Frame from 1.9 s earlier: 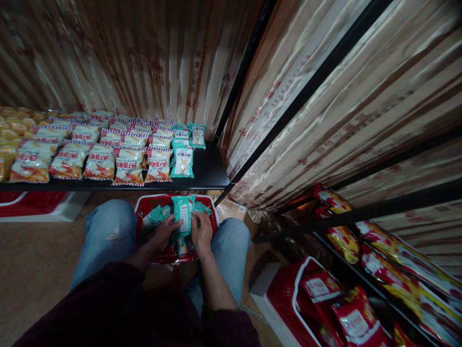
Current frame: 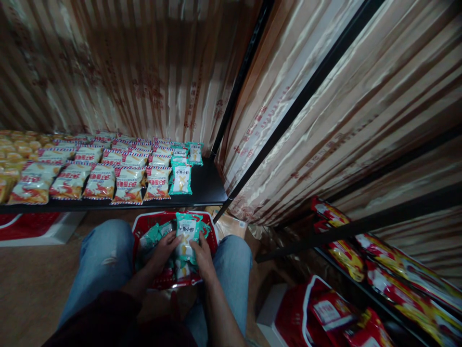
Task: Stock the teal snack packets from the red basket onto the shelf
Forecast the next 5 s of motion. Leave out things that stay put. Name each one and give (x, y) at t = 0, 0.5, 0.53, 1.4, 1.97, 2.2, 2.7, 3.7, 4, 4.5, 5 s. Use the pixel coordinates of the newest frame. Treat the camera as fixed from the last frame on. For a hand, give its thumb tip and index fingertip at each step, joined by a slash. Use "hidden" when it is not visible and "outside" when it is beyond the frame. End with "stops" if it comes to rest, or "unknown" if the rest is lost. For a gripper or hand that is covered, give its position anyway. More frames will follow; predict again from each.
teal snack packet: (187, 236) (187, 235) (187, 235) (194, 235) (193, 228) (195, 225) (201, 216) (210, 189) (210, 183) (211, 174) (208, 166)
left hand: (183, 236)/(184, 233) (184, 238)/(181, 233) (184, 238)/(181, 233) (187, 241)/(186, 236) (188, 237)/(185, 231) (190, 233)/(187, 228) (196, 225)/(192, 221) (203, 197)/(199, 195) (201, 196)/(200, 190) (206, 196)/(205, 186) (204, 186)/(205, 178)
right hand: (191, 241)/(192, 231) (193, 237)/(190, 237) (193, 237)/(190, 237) (204, 233)/(196, 235) (205, 233)/(202, 228) (205, 233)/(203, 229) (211, 224)/(209, 221) (218, 200)/(217, 197) (218, 194)/(218, 191) (217, 185)/(217, 182) (215, 177)/(214, 174)

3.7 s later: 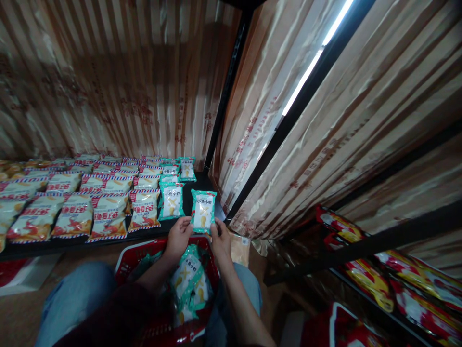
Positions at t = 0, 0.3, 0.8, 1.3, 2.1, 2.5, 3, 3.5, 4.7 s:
teal snack packet: (203, 211) (203, 203) (204, 192) (200, 183) (193, 175) (191, 175) (190, 176) stops
left hand: (196, 223)/(192, 220) (194, 221)/(193, 212) (199, 219)/(198, 206) (197, 206)/(198, 196) (197, 192)/(200, 189) (197, 190)/(200, 188) (196, 190)/(199, 186) (198, 187)/(200, 186) (202, 201)/(203, 198)
right hand: (213, 224)/(213, 219) (213, 216)/(213, 211) (212, 204)/(211, 200) (208, 194)/(208, 190) (201, 185)/(200, 182) (199, 185)/(198, 182) (198, 185)/(198, 179) (197, 186)/(197, 178) (203, 199)/(199, 192)

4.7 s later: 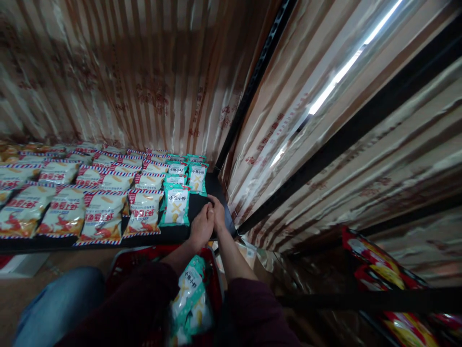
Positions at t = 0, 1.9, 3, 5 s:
teal snack packet: (188, 287) (183, 285) (170, 278) (165, 284)
left hand: (211, 210)/(211, 205) (164, 320)/(165, 296) (158, 301)/(158, 294) unknown
right hand: (211, 205)/(207, 196) (199, 278)/(196, 268) (170, 302)/(172, 289) (169, 311)/(167, 297)

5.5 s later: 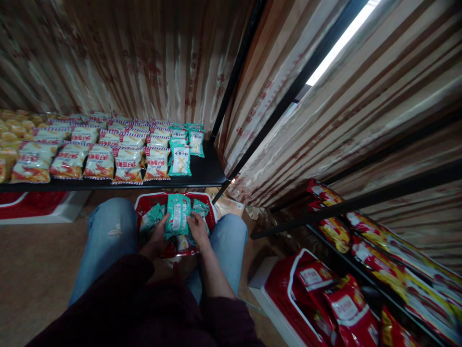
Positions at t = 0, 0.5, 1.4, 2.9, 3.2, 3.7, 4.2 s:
teal snack packet: (178, 214) (182, 213) (184, 219) (192, 210) (191, 207) (198, 200) (205, 187)
right hand: (188, 217)/(189, 213) (193, 217)/(192, 213) (188, 217)/(186, 219) (191, 222)/(193, 213) (195, 217)/(196, 212) (202, 209)/(202, 205) (212, 197)/(216, 193)

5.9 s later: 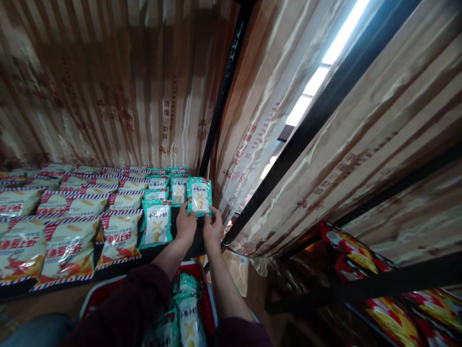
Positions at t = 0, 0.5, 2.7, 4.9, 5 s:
teal snack packet: (199, 196) (203, 186) (194, 181) (190, 175) (191, 175)
left hand: (194, 211)/(189, 201) (198, 200)/(194, 192) unknown
right hand: (209, 216)/(210, 207) (211, 205)/(212, 197) (198, 194)/(198, 184) (189, 180)/(192, 174) (189, 180)/(194, 173)

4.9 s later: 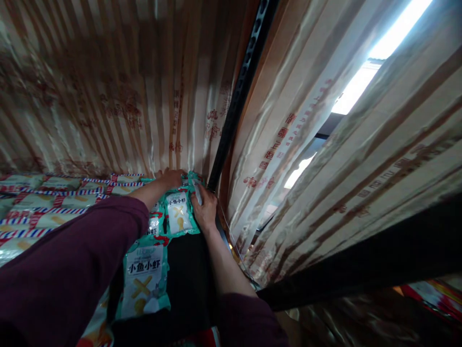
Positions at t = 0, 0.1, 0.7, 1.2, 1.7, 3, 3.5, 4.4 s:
left hand: (185, 179)/(187, 177) (184, 179)/(186, 177) (173, 178)/(175, 176) (176, 176)/(170, 172) (176, 176)/(171, 171) (201, 279)/(217, 249) (159, 332)/(177, 300) (163, 316)/(175, 292)
right hand: (194, 195)/(198, 185) (194, 195)/(202, 185) (193, 196)/(197, 187) (191, 197)/(192, 188) (191, 197)/(191, 187) (197, 232)/(199, 219) (187, 234)/(194, 220) (180, 226)/(189, 211)

